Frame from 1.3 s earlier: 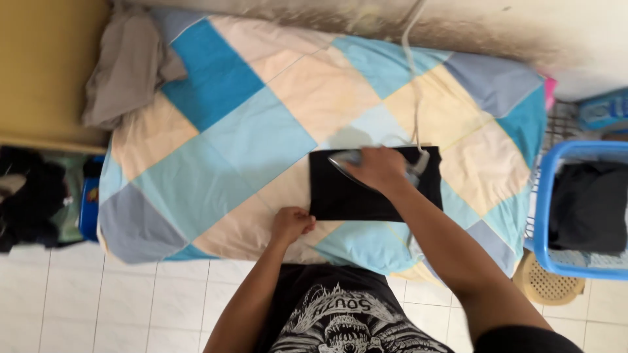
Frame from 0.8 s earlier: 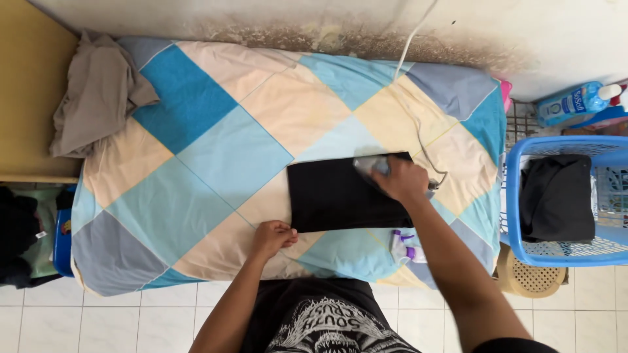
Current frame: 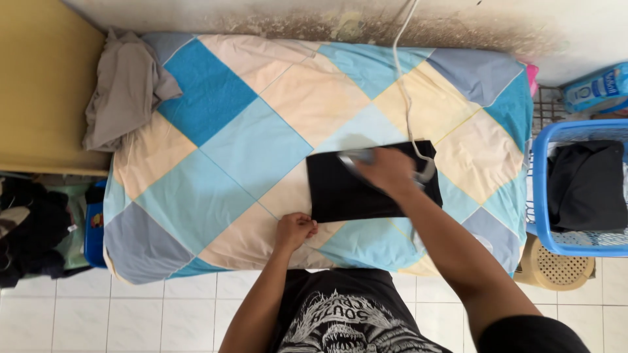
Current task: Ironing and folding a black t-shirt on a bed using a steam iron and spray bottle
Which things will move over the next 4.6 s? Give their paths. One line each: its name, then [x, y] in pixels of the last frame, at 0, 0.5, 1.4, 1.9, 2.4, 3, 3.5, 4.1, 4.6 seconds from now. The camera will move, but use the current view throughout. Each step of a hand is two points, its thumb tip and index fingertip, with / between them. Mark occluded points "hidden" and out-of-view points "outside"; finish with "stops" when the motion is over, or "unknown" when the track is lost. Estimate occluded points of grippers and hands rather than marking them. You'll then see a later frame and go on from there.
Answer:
folded black t-shirt: [371, 183] [371, 183] [371, 183] [373, 181] [353, 166] [307, 181] [319, 185] stops
steam iron: [385, 166] [388, 179] [445, 160] [487, 168] [489, 169] [489, 169] [489, 169] [479, 157] [344, 183]
left hand: [317, 224]/[315, 221] [316, 223]/[312, 221] [318, 207]/[310, 207] [327, 189]/[321, 185] [362, 201]/[353, 195] [338, 290]/[324, 292] [270, 201]/[244, 193] [262, 205]/[253, 211] [262, 216]/[252, 216]
right hand: [354, 164]/[373, 159] [368, 187]/[386, 179] [438, 138]/[454, 142] [511, 184]/[500, 184] [398, 190]/[367, 164] [383, 181]/[372, 163] [376, 200]/[387, 186] [496, 167]/[504, 167] [323, 187]/[336, 181]

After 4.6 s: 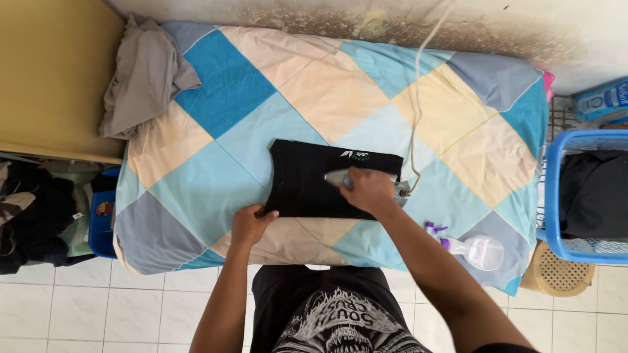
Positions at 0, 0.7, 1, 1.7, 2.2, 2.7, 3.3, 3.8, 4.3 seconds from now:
folded black t-shirt: [334, 180] [334, 180] [334, 180] [334, 180] [334, 180] [334, 180] [334, 180] [339, 190] [390, 267]
steam iron: [366, 183] [358, 182] [328, 168] [334, 198] [398, 190] [465, 143] [469, 164] stops
left hand: [278, 213]/[267, 213] [272, 216]/[266, 215] [269, 217]/[263, 219] [267, 216]/[265, 218] [267, 215]/[265, 220] [269, 217]/[266, 222] [267, 216]/[261, 214] [364, 258]/[365, 246] [415, 302]/[420, 270]
right hand: [342, 187]/[356, 182] [335, 188]/[347, 181] [302, 155]/[318, 154] [306, 222]/[318, 212] [386, 175]/[402, 179] [451, 139]/[466, 145] [425, 199]/[444, 191] [386, 198]/[381, 190] [437, 300]/[435, 282]

